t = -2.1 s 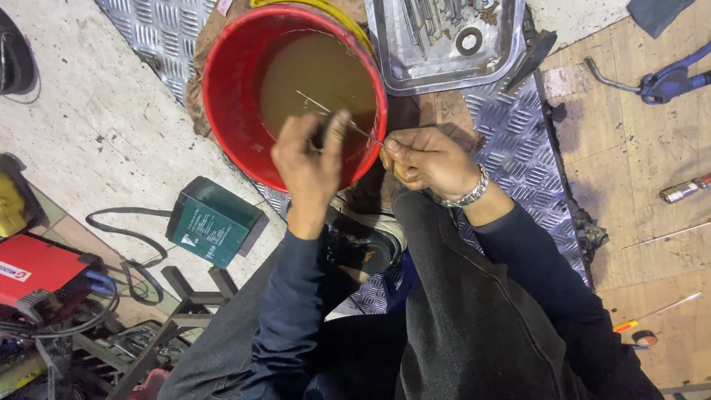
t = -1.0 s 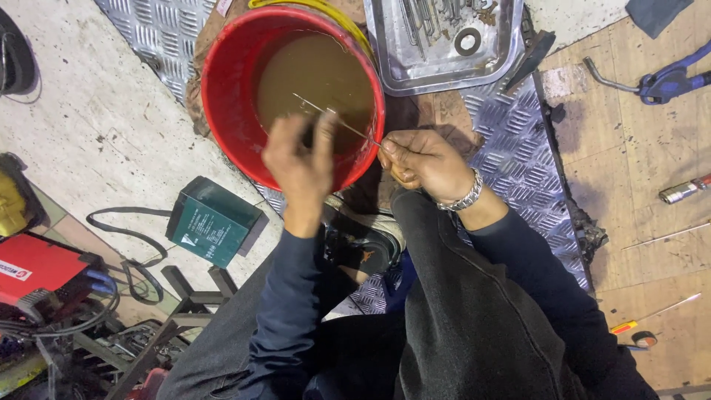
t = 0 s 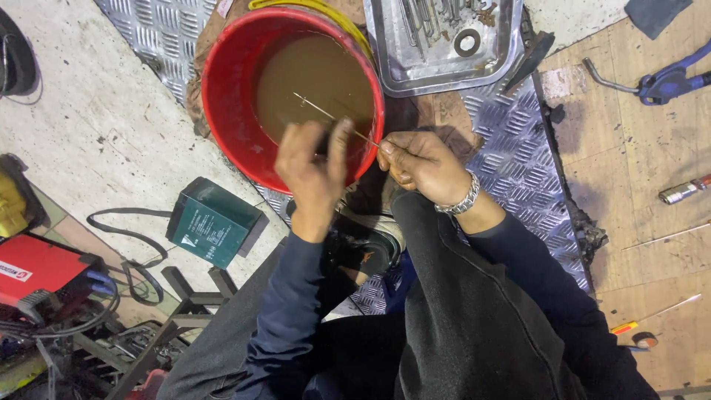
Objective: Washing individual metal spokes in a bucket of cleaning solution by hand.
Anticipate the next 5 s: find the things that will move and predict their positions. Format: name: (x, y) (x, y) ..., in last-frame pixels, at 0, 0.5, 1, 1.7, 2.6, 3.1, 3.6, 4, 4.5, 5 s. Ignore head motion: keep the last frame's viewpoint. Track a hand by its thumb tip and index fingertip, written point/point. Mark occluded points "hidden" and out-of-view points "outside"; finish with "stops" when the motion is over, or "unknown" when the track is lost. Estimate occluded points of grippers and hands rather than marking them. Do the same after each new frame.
small dark gray sandpaper piece: (325, 140) (348, 156) (334, 145) (334, 144) (345, 153) (294, 120) (321, 126) (304, 113) (316, 121) (346, 133)
left hand: (347, 125)/(334, 140) (369, 142)/(355, 152) (353, 131)/(342, 142) (357, 126)/(345, 139) (372, 138)/(356, 150) (302, 126)/(288, 131) (347, 117)/(331, 139) (322, 104)/(310, 129) (335, 108)/(325, 132) (372, 128)/(348, 149)

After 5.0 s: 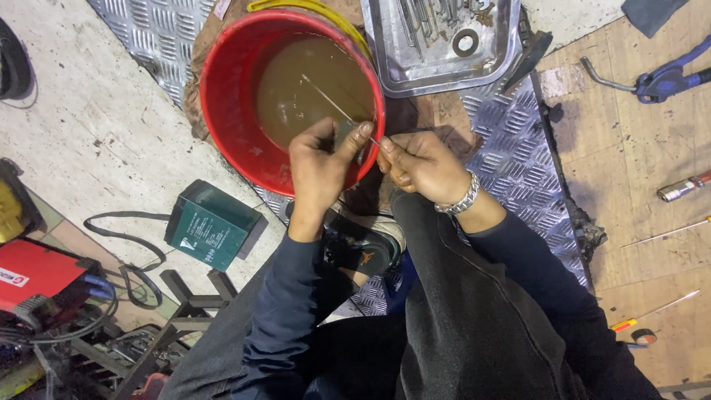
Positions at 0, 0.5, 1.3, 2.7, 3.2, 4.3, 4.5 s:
thin metal spoke: (343, 113) (341, 114) (337, 128) stops
small dark gray sandpaper piece: (345, 134) (343, 133) (326, 135) (304, 123) (342, 142) (339, 140) (306, 127)
left hand: (372, 129)/(348, 151) (374, 123)/(356, 144) (346, 125)/(335, 145) (324, 112)/(313, 140) (365, 135)/(343, 161) (361, 129)/(346, 159) (319, 106)/(310, 140)
right hand: (382, 138)/(386, 171) (383, 140)/(386, 171) (381, 154)/(379, 165) stops

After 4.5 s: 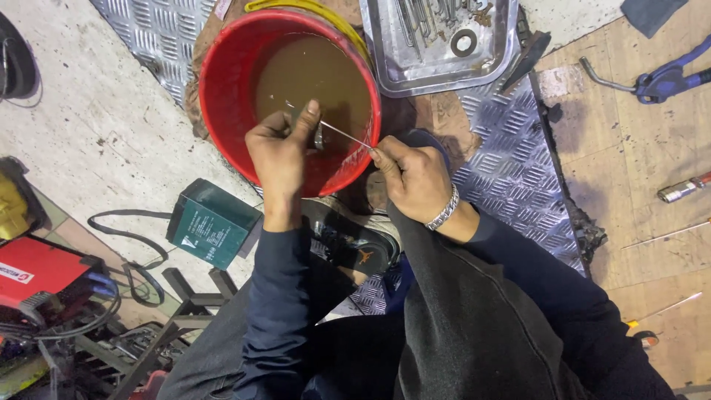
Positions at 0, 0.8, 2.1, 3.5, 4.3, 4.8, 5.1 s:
thin metal spoke: (332, 128) (331, 128) (335, 123) (278, 143) (299, 145) (292, 167) (288, 169)
small dark gray sandpaper piece: (304, 126) (295, 122) (293, 118) (272, 158) (307, 142) (305, 117) (302, 120)
left hand: (317, 104)/(309, 138) (309, 103)/(304, 134) (300, 121)/(296, 116) (270, 177)/(266, 168) (302, 184)/(306, 179) (296, 184)/(297, 191) (289, 183)/(293, 188)
right hand: (375, 150)/(378, 167) (375, 148)/(377, 166) (383, 146)/(375, 157) (292, 164)/(291, 150) (318, 133)/(319, 131) (307, 107)/(312, 111) (305, 103)/(310, 114)

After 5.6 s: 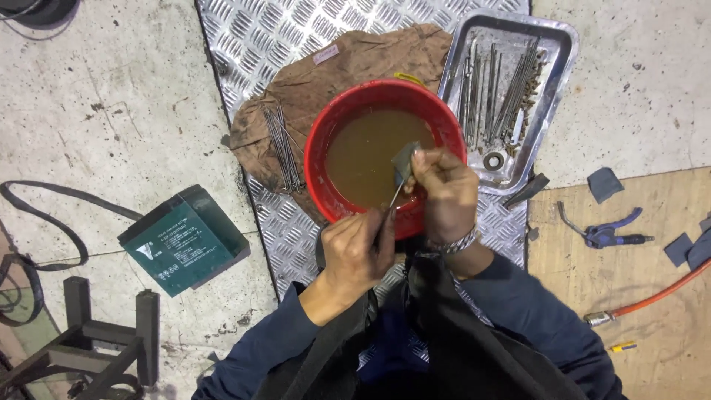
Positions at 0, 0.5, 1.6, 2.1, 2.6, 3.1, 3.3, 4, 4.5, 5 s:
small dark gray sandpaper piece: (404, 161) (396, 165) (398, 167) (403, 165) (402, 167) (408, 167) (400, 177) (416, 175) (394, 187) (387, 190)
right hand: (417, 153)/(409, 163) (409, 158)/(406, 163) (403, 158)/(402, 169) (414, 151)/(415, 152) (419, 162)/(420, 151) (413, 164)/(414, 168) (409, 168)/(406, 180) (419, 169)/(417, 171) (386, 178)/(397, 187) (377, 181)/(392, 192)

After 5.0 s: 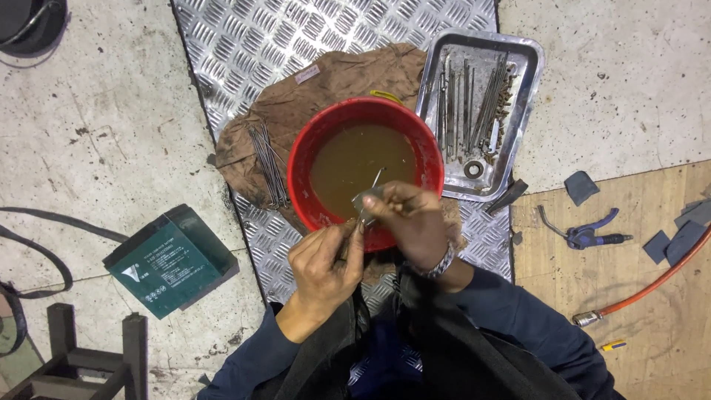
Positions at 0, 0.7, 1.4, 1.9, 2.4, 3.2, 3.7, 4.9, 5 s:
thin metal spoke: (364, 209) (363, 204) (360, 207) (362, 210) (360, 209) (356, 208) (358, 209) (364, 166) (363, 173)
small dark gray sandpaper piece: (367, 202) (370, 196) (369, 191) (371, 187) (374, 181) (364, 192) (370, 190) (378, 180) (388, 172)
left hand: (358, 227)/(359, 234) (355, 227)/(356, 234) (355, 226)/(357, 229) (351, 228)/(361, 235) (354, 227)/(362, 236) (346, 224)/(361, 239) (348, 222)/(360, 237) (360, 172)/(357, 161) (359, 180)/(359, 171)
right hand: (356, 195)/(371, 205) (359, 191)/(373, 203) (360, 179)/(370, 196) (361, 179)/(376, 198) (370, 173)/(375, 185) (353, 186)/(368, 203) (364, 187)/(381, 195) (389, 189)/(390, 189) (383, 177)/(389, 175)

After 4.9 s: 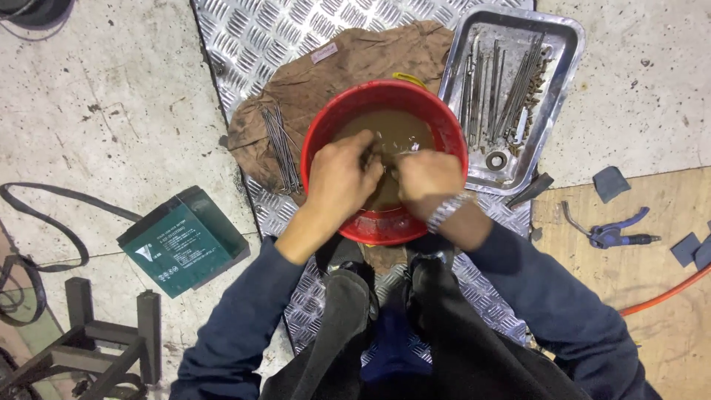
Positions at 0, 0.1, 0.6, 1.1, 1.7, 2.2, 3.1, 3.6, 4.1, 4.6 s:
thin metal spoke: (381, 156) (381, 164) (368, 171) (382, 198) (378, 201) (377, 199) (294, 194) hidden hidden hidden
small dark gray sandpaper piece: (394, 169) (406, 162) (416, 164) (412, 175) (391, 190) (390, 183) (380, 164) (375, 188) hidden hidden
left hand: (377, 161)/(374, 150) (376, 171)/(376, 162) (332, 191)/(348, 176) (362, 221)/(373, 200) (365, 232)/(371, 225) (365, 227)/(375, 223) (290, 191)/(296, 189) (263, 165)/(256, 168) (300, 148)/(271, 144) (293, 149)/(282, 147)
right hand: (406, 179)/(407, 179) (400, 167)/(406, 164) (418, 161)/(418, 153) (408, 176)/(414, 173) (386, 189)/(393, 191) (385, 180)/(386, 187) (377, 179)/(375, 150) (392, 171)/(391, 142) (361, 201)/(360, 179) (359, 208)/(361, 189)

